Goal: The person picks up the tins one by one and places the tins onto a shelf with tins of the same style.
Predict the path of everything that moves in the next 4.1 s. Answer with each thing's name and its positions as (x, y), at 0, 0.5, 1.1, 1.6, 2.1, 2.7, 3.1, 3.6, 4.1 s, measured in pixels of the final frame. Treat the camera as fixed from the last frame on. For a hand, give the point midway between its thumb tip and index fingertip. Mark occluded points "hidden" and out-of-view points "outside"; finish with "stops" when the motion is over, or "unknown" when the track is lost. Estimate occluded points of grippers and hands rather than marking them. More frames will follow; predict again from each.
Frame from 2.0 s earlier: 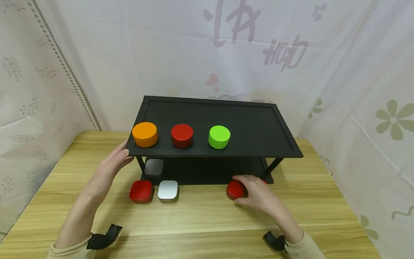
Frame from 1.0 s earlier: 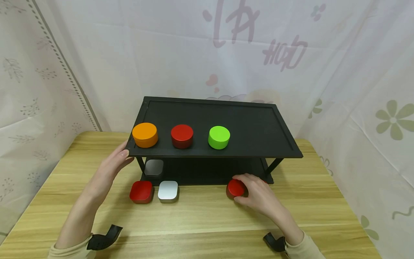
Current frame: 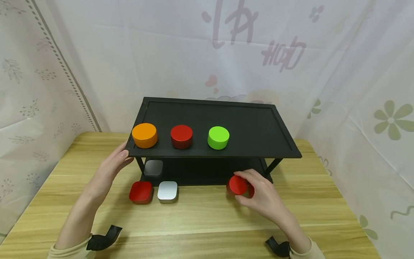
round red tin: (237, 186) (242, 183) (251, 174) (259, 162) (263, 150) (263, 141) (261, 139) stops
right hand: (231, 187) (235, 184) (244, 176) (252, 163) (257, 150) (256, 140) stops

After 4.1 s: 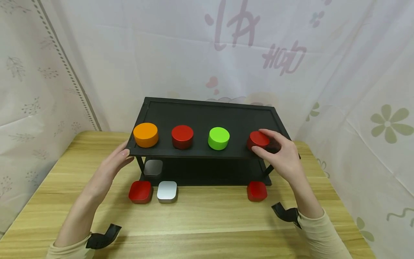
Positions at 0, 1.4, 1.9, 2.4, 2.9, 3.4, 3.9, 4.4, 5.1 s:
right hand: (253, 140) (252, 138) (254, 139) (260, 144) (268, 150) (270, 160) (254, 173) (231, 180) (211, 177)

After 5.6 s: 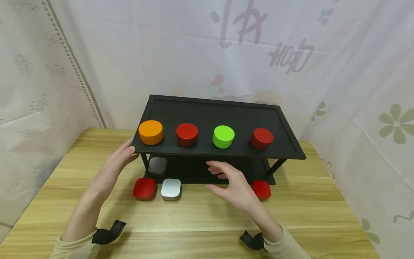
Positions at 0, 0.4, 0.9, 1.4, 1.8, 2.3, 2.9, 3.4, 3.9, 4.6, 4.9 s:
square silver tin: (171, 189) (171, 189) (171, 189) (171, 189) (171, 189) (171, 188) (171, 187) (178, 177) (184, 168) stops
right hand: (201, 177) (188, 179) (178, 178) (167, 184) (165, 189) (166, 190) (167, 189) (174, 179) (180, 170) stops

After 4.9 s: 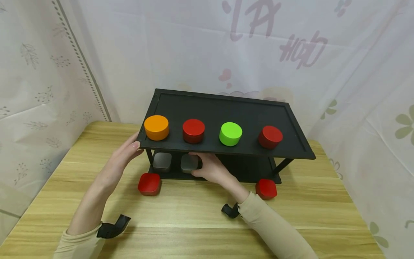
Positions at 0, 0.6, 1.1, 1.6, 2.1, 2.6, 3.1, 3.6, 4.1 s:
right hand: (185, 163) (184, 163) (184, 161) (185, 159) (178, 162) (168, 168) (161, 173) (153, 179) (148, 182)

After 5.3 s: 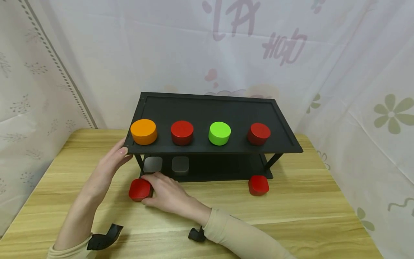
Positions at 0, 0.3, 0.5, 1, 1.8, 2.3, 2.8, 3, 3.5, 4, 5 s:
square red tin: (140, 190) (140, 191) (140, 192) (143, 193) (171, 190) (189, 181) (203, 172) (207, 169) (213, 166) stops
right hand: (135, 191) (134, 191) (135, 192) (139, 194) (167, 190) (185, 181) (199, 173) (204, 170) (210, 165) stops

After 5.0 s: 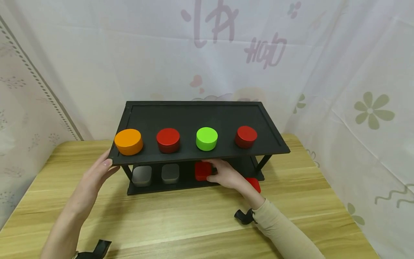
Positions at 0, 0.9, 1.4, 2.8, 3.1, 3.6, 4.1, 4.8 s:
right hand: (200, 170) (201, 169) (206, 168) (232, 171) (237, 173) (240, 176) (242, 182) (244, 187)

